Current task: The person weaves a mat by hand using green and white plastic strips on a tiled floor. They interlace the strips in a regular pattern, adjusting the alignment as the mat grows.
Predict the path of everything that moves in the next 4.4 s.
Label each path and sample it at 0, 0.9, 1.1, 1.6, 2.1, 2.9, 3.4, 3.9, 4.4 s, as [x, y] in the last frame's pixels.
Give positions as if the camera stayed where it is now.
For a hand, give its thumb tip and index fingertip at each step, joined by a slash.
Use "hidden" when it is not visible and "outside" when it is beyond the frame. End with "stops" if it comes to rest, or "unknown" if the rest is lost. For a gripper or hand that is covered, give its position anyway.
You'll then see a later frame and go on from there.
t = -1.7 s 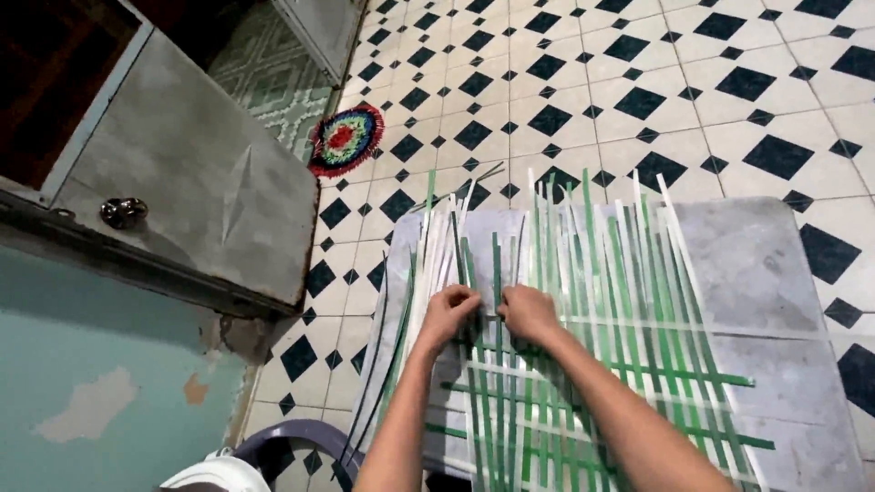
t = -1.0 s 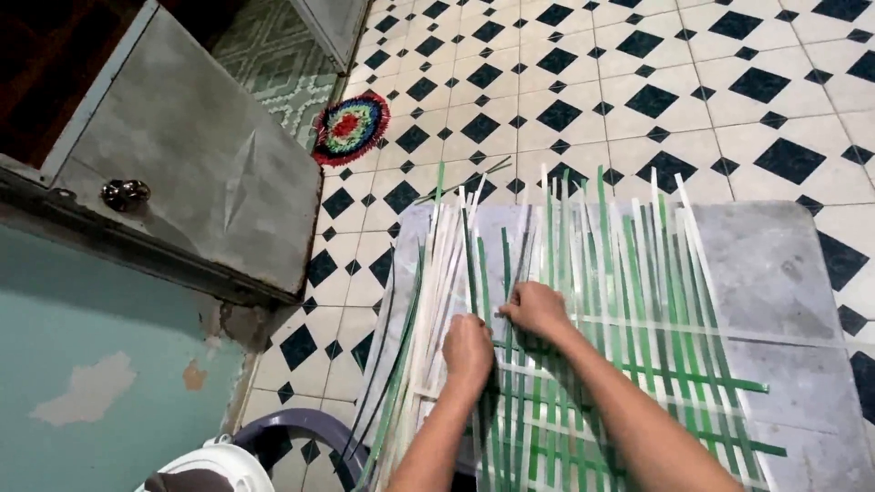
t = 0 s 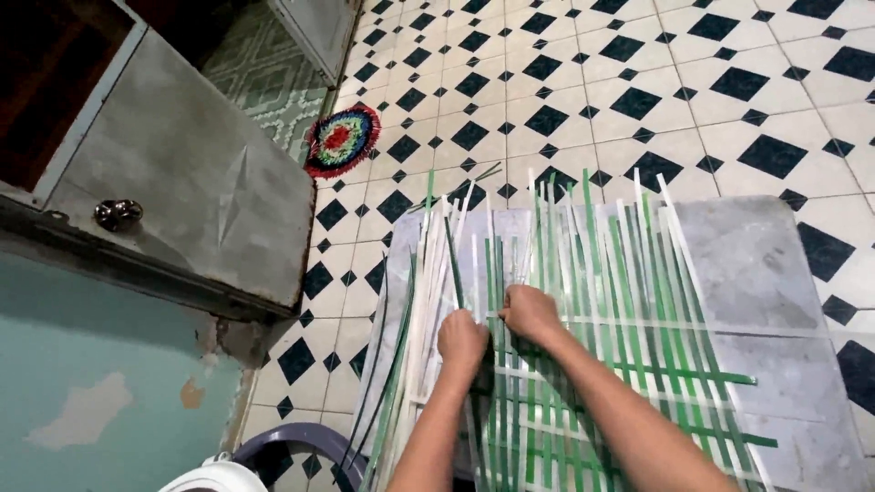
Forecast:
translucent white plastic strip: [667, 324] [665, 325] [665, 325] [643, 320] [644, 317] [641, 320] [631, 319] [626, 319] [621, 317]
left hand: [476, 328]/[473, 334] [482, 328]/[482, 330] [480, 328]/[482, 329] [467, 329]/[463, 319] [467, 305]/[470, 291] [465, 315]/[471, 306] [467, 319]/[466, 319] [450, 321]/[450, 324] [451, 316]/[451, 324]
right hand: [504, 316]/[504, 316] [511, 306]/[507, 292] [695, 309]/[696, 292] [741, 331]/[750, 327] [734, 325]/[742, 327] [743, 319]/[747, 329] [729, 328]/[727, 320] [728, 323]/[722, 316] [724, 323]/[722, 314]

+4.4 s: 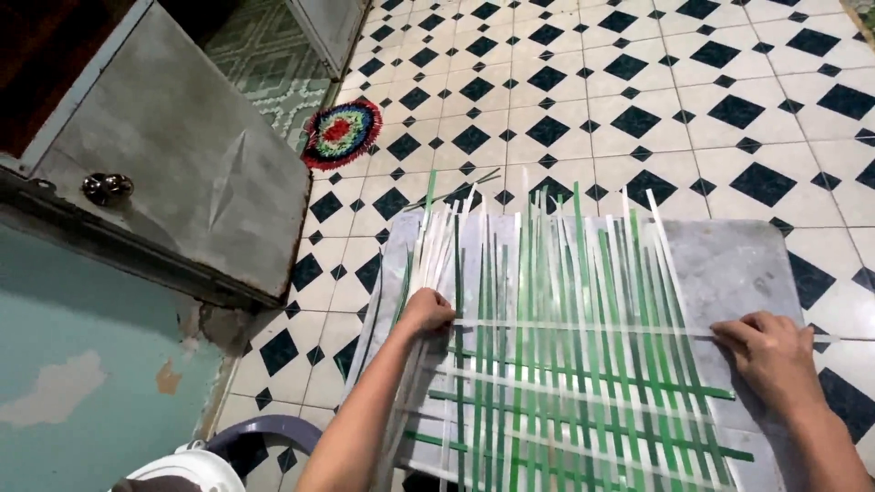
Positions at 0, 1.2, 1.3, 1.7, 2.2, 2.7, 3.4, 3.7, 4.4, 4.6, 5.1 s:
left hand: [450, 315]/[449, 323] [454, 374]/[446, 354] [471, 393]/[454, 364] [485, 392]/[467, 363] [551, 398]/[503, 342] [560, 405]/[507, 343] [556, 398]/[515, 343] [539, 399]/[494, 342] [540, 392]/[499, 346] [536, 387]/[500, 344] [534, 424]/[485, 367]
right hand: [717, 340]/[715, 332] [750, 410]/[753, 407] [724, 447]/[743, 424] [702, 455]/[722, 421] [644, 429]/[692, 392] [638, 419]/[694, 388] [636, 420]/[693, 387] [619, 414]/[666, 369] [614, 413]/[663, 374] [613, 412]/[663, 371] [611, 420]/[664, 373]

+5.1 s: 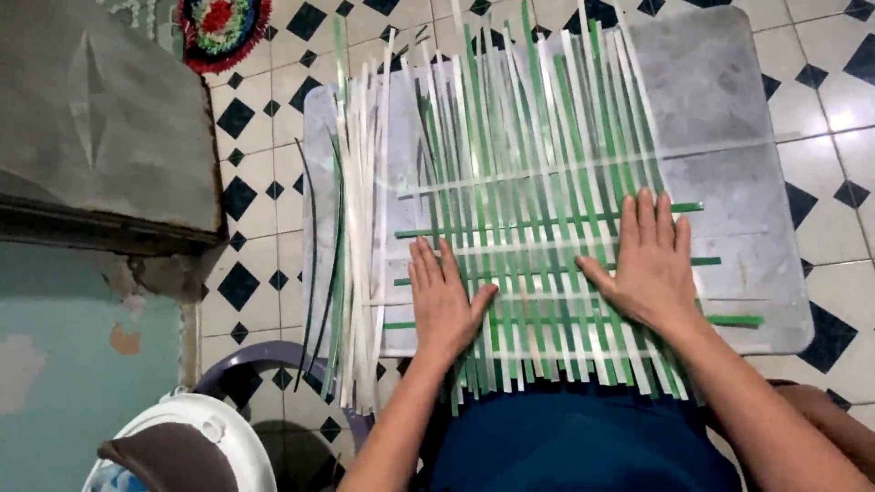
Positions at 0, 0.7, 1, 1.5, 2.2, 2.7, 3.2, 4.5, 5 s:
translucent white plastic strip: [580, 165] [567, 172] [568, 176] [573, 171] [556, 173] [557, 183] [545, 183] [554, 197] [552, 206]
left hand: [502, 285]/[442, 241] [466, 232]/[404, 198] [474, 263]/[403, 238] [496, 286]/[433, 245] [451, 217]/[440, 186] [450, 214]/[438, 198] [505, 216]/[479, 184] [535, 221]/[526, 198] [564, 215]/[539, 201]
right hand: [579, 260]/[628, 201] [631, 182]/[680, 134] [620, 188]/[674, 137] [622, 186]/[678, 135] [635, 182]/[654, 148] [640, 183]/[659, 166] [546, 210]/[561, 172] [608, 201]/[625, 175] [611, 201]/[629, 186]

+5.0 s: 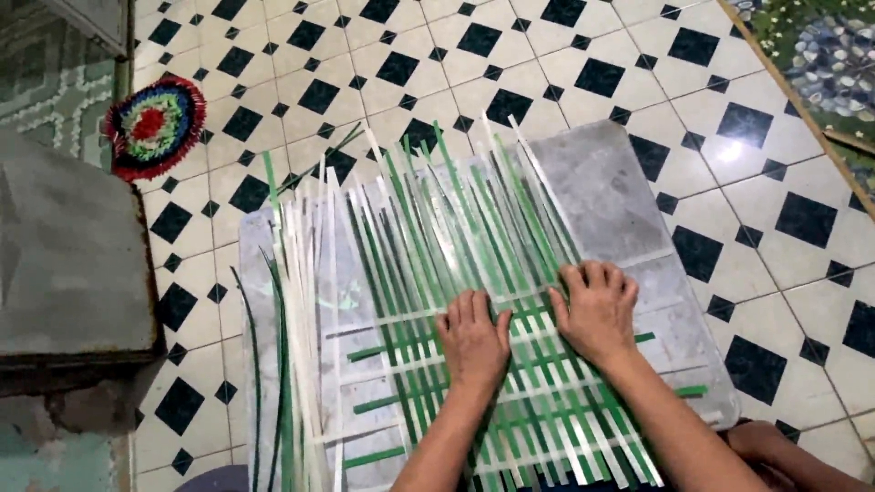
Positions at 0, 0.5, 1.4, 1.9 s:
left hand: [513, 313]/[487, 301] [438, 324]/[412, 307] [434, 323]/[420, 318] [435, 324]/[421, 314]
right hand: [551, 293]/[564, 276] [473, 326]/[473, 295] [510, 295]/[522, 276] [529, 287]/[546, 279]

